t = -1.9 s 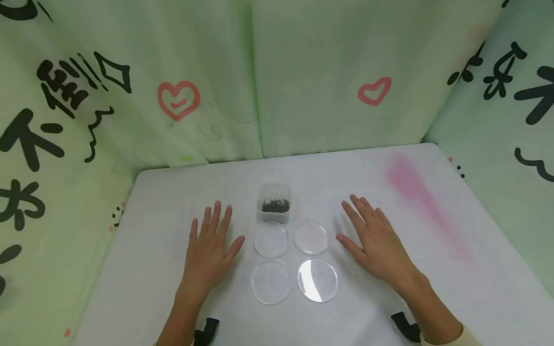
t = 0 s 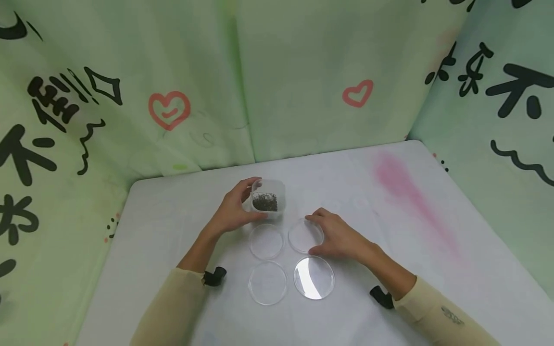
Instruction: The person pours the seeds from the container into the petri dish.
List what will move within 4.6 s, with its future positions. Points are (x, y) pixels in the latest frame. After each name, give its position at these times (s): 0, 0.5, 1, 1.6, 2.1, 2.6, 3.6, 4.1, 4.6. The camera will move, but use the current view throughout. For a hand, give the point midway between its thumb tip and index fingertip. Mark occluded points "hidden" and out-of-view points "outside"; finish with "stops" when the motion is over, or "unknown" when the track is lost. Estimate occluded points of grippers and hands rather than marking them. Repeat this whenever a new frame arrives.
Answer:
small square translucent plastic seed container: (267, 198) (278, 208) (286, 213) (293, 217) (295, 219) (297, 218) stops
left hand: (272, 197) (283, 205) (289, 211) (298, 217) (299, 216) (301, 215) (307, 215) stops

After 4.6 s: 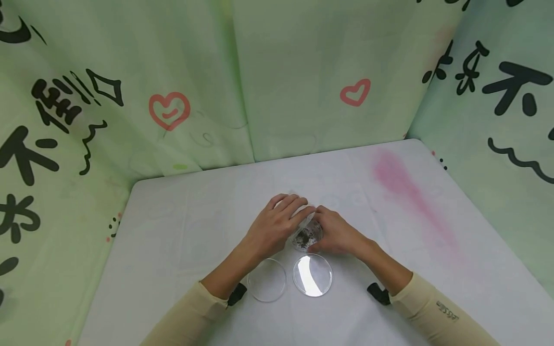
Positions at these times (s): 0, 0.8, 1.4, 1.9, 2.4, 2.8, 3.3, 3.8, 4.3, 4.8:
small square translucent plastic seed container: (299, 216) (296, 215) (298, 216) (299, 216) (300, 216) (301, 216) (301, 216) (296, 214) (281, 205) (267, 196)
left hand: (307, 213) (304, 212) (305, 214) (307, 214) (307, 215) (308, 215) (310, 216) (305, 212) (283, 203) (271, 196)

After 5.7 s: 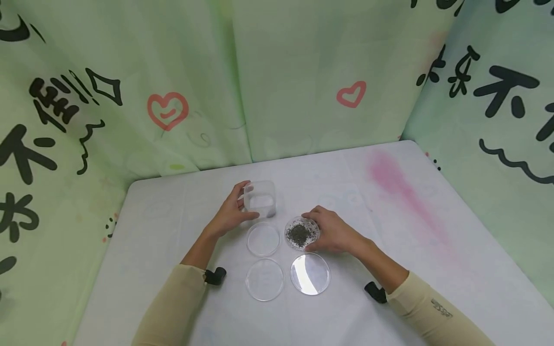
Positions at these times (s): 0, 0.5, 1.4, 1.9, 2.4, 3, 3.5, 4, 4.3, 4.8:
clear round petri dish lid: (310, 274) (310, 274) (310, 274) (310, 274) (311, 279) (302, 278) (274, 258) (264, 236) (261, 231) (261, 226)
left hand: (262, 197) (264, 203) (317, 269) (319, 274) (319, 278) (310, 276) (289, 248) (278, 232) (275, 226) (275, 222)

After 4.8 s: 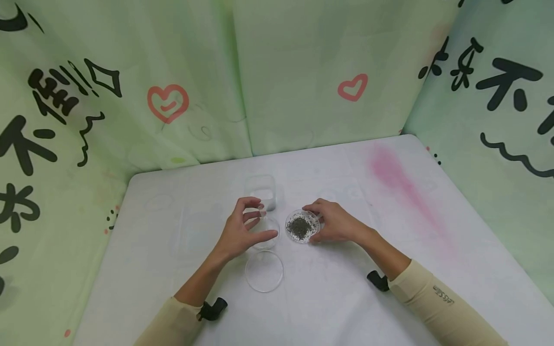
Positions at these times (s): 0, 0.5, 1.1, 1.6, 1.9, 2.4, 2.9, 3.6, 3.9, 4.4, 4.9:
clear round petri dish lid: (261, 219) (273, 216) (297, 224) (305, 226) stops
left hand: (275, 216) (291, 214) (309, 222) (321, 225) (324, 227) (321, 225) (288, 226) (257, 230) (251, 225) (254, 198) (264, 189)
right hand: (313, 224) (313, 224) (319, 224) (329, 222) (334, 222) (334, 221) (317, 216) (285, 216) (276, 225) (274, 226) (273, 228)

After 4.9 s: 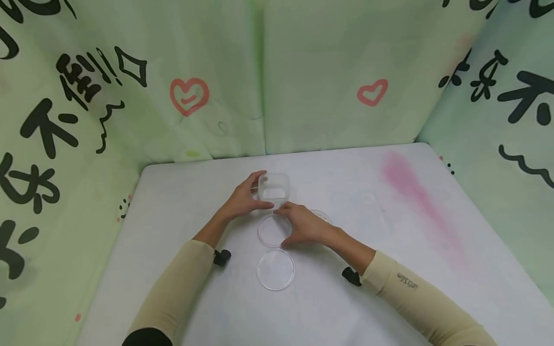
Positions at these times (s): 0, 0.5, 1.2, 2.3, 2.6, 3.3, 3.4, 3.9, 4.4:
small square translucent plastic seed container: (274, 190) (259, 190) (238, 202) (252, 209) (254, 210) (258, 214) (259, 214) (263, 215) (266, 216)
left hand: (278, 188) (264, 188) (245, 201) (261, 206) (263, 208) (263, 210) (264, 210) (267, 210) (271, 211)

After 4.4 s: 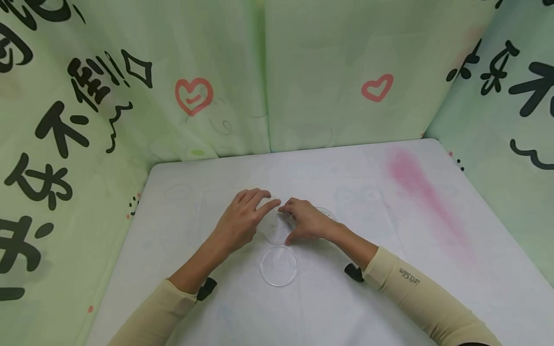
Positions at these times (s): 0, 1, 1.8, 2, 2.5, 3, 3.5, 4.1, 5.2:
small square translucent plastic seed container: (269, 213) (270, 213) (270, 212) (271, 212) (273, 211) (273, 211) (269, 208) (253, 197) (257, 186)
left hand: (274, 209) (276, 209) (276, 209) (276, 210) (280, 212) (279, 212) (276, 210) (256, 195) (256, 184)

